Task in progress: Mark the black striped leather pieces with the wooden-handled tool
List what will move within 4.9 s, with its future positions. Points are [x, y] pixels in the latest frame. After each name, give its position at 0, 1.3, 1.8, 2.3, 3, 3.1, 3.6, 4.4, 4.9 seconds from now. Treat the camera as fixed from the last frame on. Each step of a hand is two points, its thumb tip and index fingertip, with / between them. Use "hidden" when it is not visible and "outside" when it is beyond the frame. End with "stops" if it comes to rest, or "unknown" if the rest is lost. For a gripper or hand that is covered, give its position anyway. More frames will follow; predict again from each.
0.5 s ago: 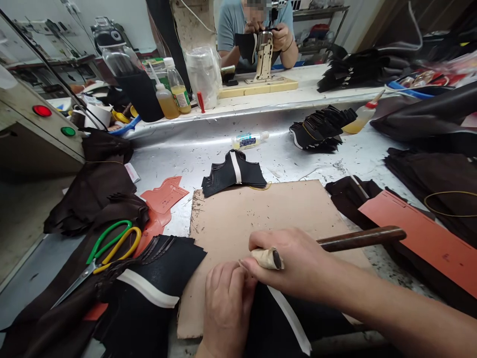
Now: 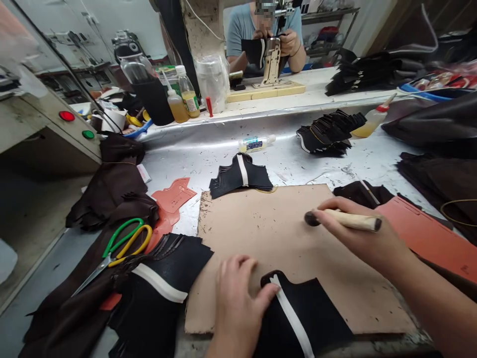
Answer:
wooden-handled hammer tool with tape-wrapped head: [347, 220] [358, 222] [363, 197] [303, 203] [324, 241] [326, 242] [327, 242] [313, 243] [321, 243]
black leather piece with white stripe: [294, 316] [175, 268] stops
black leather piece with white stripe: [242, 172] [258, 162] [303, 231] [311, 298] [298, 290] [297, 290] [297, 294] stops
black leather piece with white stripe: hidden hidden [262, 219] [258, 222] [256, 201] stops
left hand: [272, 278]/[265, 270] [247, 148]/[248, 151] [288, 250]/[307, 247] [288, 271]/[298, 278] [276, 248]/[279, 250] [274, 248]/[280, 251] [272, 257]/[282, 260] [274, 255]/[278, 250] [279, 263]/[286, 260]
right hand: [317, 215]/[320, 220] [332, 208]/[331, 215] [328, 189]/[325, 194] [285, 199]/[287, 205] [297, 237]/[297, 241] [301, 236]/[298, 240] [299, 237]/[298, 240] [288, 238]/[289, 244] [287, 237]/[284, 238]

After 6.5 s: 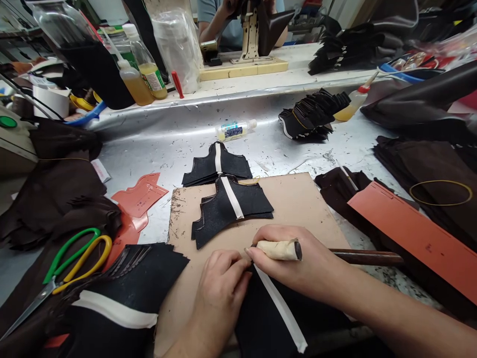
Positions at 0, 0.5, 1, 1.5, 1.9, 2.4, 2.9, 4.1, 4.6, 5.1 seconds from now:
wooden-handled hammer tool with tape-wrapped head: [279, 251] [297, 260] [272, 265] [333, 217] [341, 225] [337, 221] [336, 222] [268, 186] [280, 239] [276, 233]
black leather piece with white stripe: [280, 306] [281, 309] [285, 317] [280, 311] [140, 340] [120, 310] stops
black leather piece with white stripe: [232, 200] [232, 200] [232, 200] [232, 200] [232, 200] [231, 203] [234, 200] [262, 308] [267, 289] [270, 289]
left hand: [248, 268]/[252, 262] [252, 281]/[259, 276] [245, 274]/[247, 283] [251, 271]/[245, 266] [111, 299]/[111, 287] [225, 181]/[220, 175] [227, 176]/[227, 180] [244, 271]/[257, 271] [246, 252]/[247, 253] [242, 245]/[246, 253]
right hand: [253, 249]/[256, 258] [254, 254]/[251, 254] [249, 263]/[254, 267] [293, 214]/[297, 215] [307, 217]/[305, 215] [306, 220]/[302, 209] [308, 216]/[303, 209] [256, 191]/[254, 180] [266, 243]/[267, 253] [260, 239]/[274, 257]

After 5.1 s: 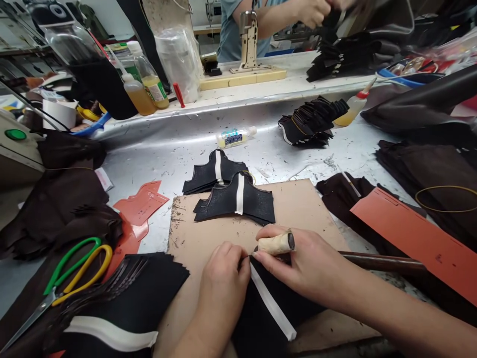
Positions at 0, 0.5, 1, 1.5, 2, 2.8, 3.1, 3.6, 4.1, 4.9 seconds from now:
wooden-handled hammer tool with tape-wrapped head: [276, 244] [277, 243] [272, 241] [280, 244] [267, 243] [265, 248] [274, 249] [270, 249] [277, 251] [264, 266]
black leather piece with white stripe: [272, 301] [273, 300] [272, 301] [273, 302] [273, 307] [275, 310] [274, 310] [272, 314] [274, 315] [276, 322]
left hand: [243, 255]/[247, 264] [243, 266]/[249, 261] [242, 264]/[245, 256] [245, 273]/[252, 265] [243, 268]/[246, 259] [244, 279]/[252, 269] [243, 279]/[252, 271] [240, 272]/[244, 265] [244, 282]/[253, 274] [240, 280]/[241, 290]
right hand: [260, 251]/[275, 269] [260, 250]/[273, 268] [256, 248]/[266, 263] [253, 250]/[254, 253] [250, 251]/[263, 266] [249, 254]/[263, 265] [253, 255]/[262, 265] [249, 260]/[261, 268] [250, 259]/[257, 265] [241, 273]/[254, 277]

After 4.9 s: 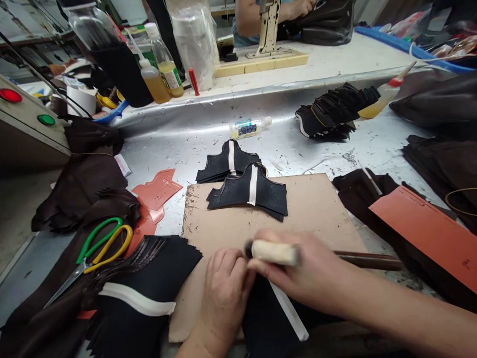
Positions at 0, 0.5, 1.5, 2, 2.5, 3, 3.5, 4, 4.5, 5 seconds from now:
wooden-handled hammer tool with tape-wrapped head: [276, 253] [348, 233] [363, 203] [286, 173] [297, 175] [289, 235] [290, 234] [288, 227] [275, 231] [277, 228]
black leather piece with white stripe: [285, 304] [286, 306] [133, 305] stops
black leather piece with white stripe: [253, 188] [253, 188] [249, 188] [276, 217] [274, 256] [272, 289] stops
black leather piece with white stripe: hidden hidden hidden [225, 188] [268, 182] [269, 203] stops
left hand: [250, 265]/[251, 274] [264, 268]/[265, 269] [248, 168]/[250, 168] [276, 192]/[295, 193] unknown
right hand: [254, 257]/[265, 262] [315, 233]/[315, 237] [334, 199]/[322, 202] [268, 178]/[272, 190] [275, 181]/[280, 182] [268, 244]/[268, 242] [267, 241]/[270, 241] [263, 235]/[264, 234] [256, 234]/[264, 239] [256, 236]/[266, 242]

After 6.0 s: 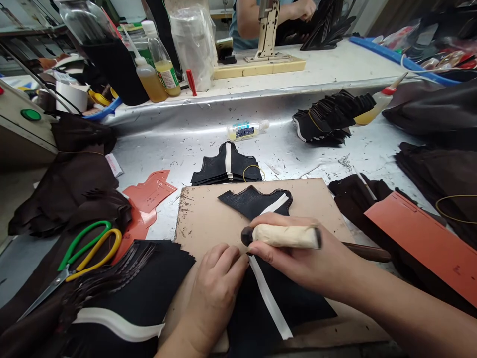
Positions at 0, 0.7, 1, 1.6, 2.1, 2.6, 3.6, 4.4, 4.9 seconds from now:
wooden-handled hammer tool with tape-wrapped head: [285, 237] [270, 242] [299, 249] [330, 227] [363, 213] [345, 252] [310, 226] [304, 232] [303, 229]
black leather piece with white stripe: [270, 298] [271, 302] [269, 303] [268, 308] [135, 303] stops
black leather piece with white stripe: [268, 207] [268, 207] [268, 207] [268, 207] [268, 207] [278, 244] [295, 272] [290, 283] [294, 279]
left hand: [245, 264]/[252, 257] [239, 266]/[245, 260] [241, 271]/[246, 269] [256, 277]/[253, 268] [89, 314]/[55, 286] [260, 238]/[265, 238] [264, 236]/[265, 242] [263, 244]/[263, 245] [265, 242]/[271, 242]
right hand: [249, 244]/[254, 248] [247, 252]/[261, 262] [246, 254]/[241, 236] [279, 236]/[275, 230] [342, 230]/[327, 220] [315, 257]/[312, 258] [293, 230]/[286, 229] [290, 234]/[285, 236] [286, 234]/[285, 235]

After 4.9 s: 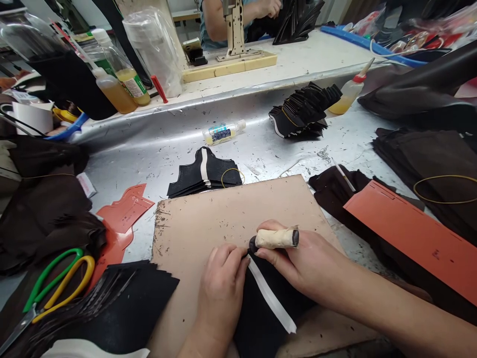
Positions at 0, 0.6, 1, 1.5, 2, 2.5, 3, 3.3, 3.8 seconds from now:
wooden-handled hammer tool with tape-wrapped head: [277, 239] [267, 240] [269, 243] [281, 238] [304, 236] [272, 246] [265, 252] [267, 257] [268, 258]
black leather piece with white stripe: [271, 295] [271, 299] [271, 298] [270, 297] [269, 300] [269, 302] [269, 306] [271, 309] [269, 313]
left hand: [242, 256]/[249, 254] [244, 260]/[252, 260] [240, 259]/[242, 251] [242, 268]/[250, 263] [241, 269]/[249, 268] [237, 265]/[242, 258] [239, 271]/[247, 265] [235, 268]/[238, 262] [237, 281]/[244, 274]
right hand: [260, 246]/[260, 248] [255, 249]/[257, 255] [254, 251]/[256, 253] [250, 248]/[249, 246] [256, 244]/[252, 240] [256, 255]/[256, 255] [251, 260]/[253, 261] [250, 263]/[251, 262] [243, 266]/[247, 270]

